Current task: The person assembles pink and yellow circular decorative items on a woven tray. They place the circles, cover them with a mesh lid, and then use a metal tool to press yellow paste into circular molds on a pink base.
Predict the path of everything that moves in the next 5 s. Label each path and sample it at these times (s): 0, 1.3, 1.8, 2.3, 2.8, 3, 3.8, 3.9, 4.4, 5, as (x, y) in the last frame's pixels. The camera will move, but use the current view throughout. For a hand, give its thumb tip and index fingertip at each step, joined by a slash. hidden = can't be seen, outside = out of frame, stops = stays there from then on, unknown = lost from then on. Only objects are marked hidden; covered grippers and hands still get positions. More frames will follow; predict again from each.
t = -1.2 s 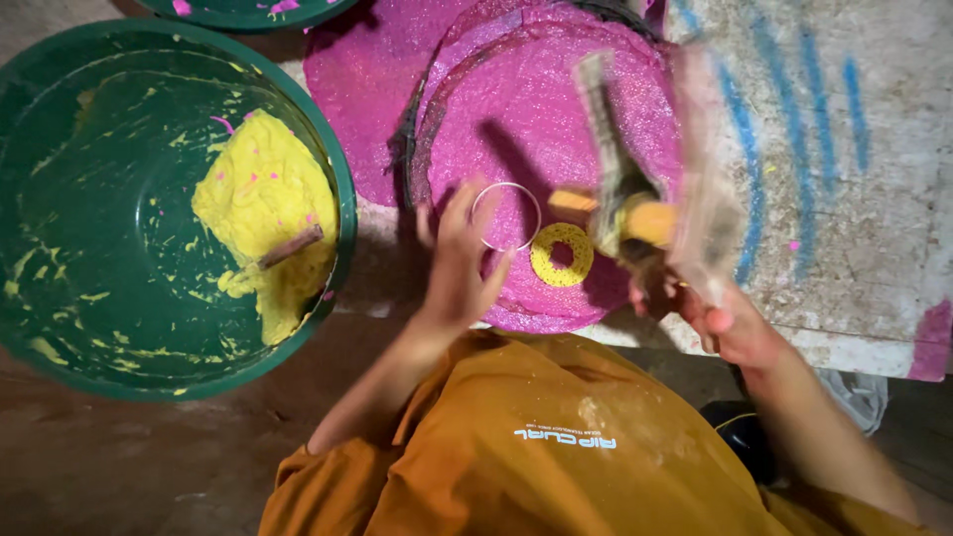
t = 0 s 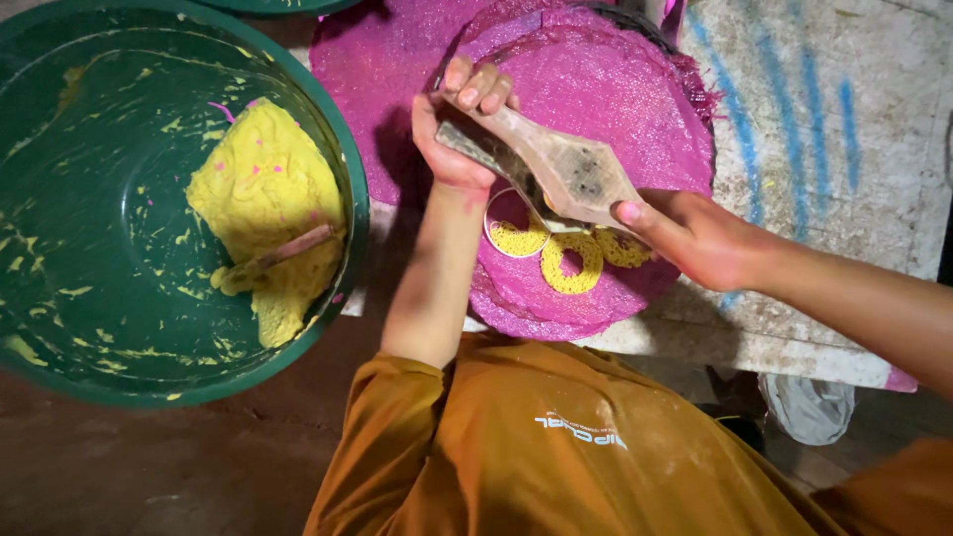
wooden dough press with brass cylinder: (563, 176) (782, 163) (761, 158) (714, 144) (573, 148) (545, 157) (548, 166) (558, 165) (719, 141) (753, 182)
white ring mold: (517, 222) (527, 131) (524, 159) (512, 177) (531, 181) (531, 181) (531, 181) (531, 181) (535, 188) (554, 188)
round pink mesh tray: (584, 171) (584, 171) (589, 170) (566, 149) (601, 155) stops
left hand: (421, 96)/(451, 97) (520, 168)/(489, 68) (486, 194)/(483, 158) (508, 213)/(509, 184) (397, 52)/(449, 77) (382, 67)/(429, 96) (406, 73)/(437, 103) (422, 81)/(450, 107) (529, 229)/(530, 139) (566, 207)/(566, 188)
right hand: (623, 206)/(618, 222) (879, 246)/(768, 244) (849, 234)/(724, 212) (796, 202)/(690, 211) (627, 160)/(623, 211) (602, 173)/(592, 198) (597, 176)/(591, 186) (610, 172)/(614, 193) (788, 197)/(713, 194) (799, 248)/(724, 235)

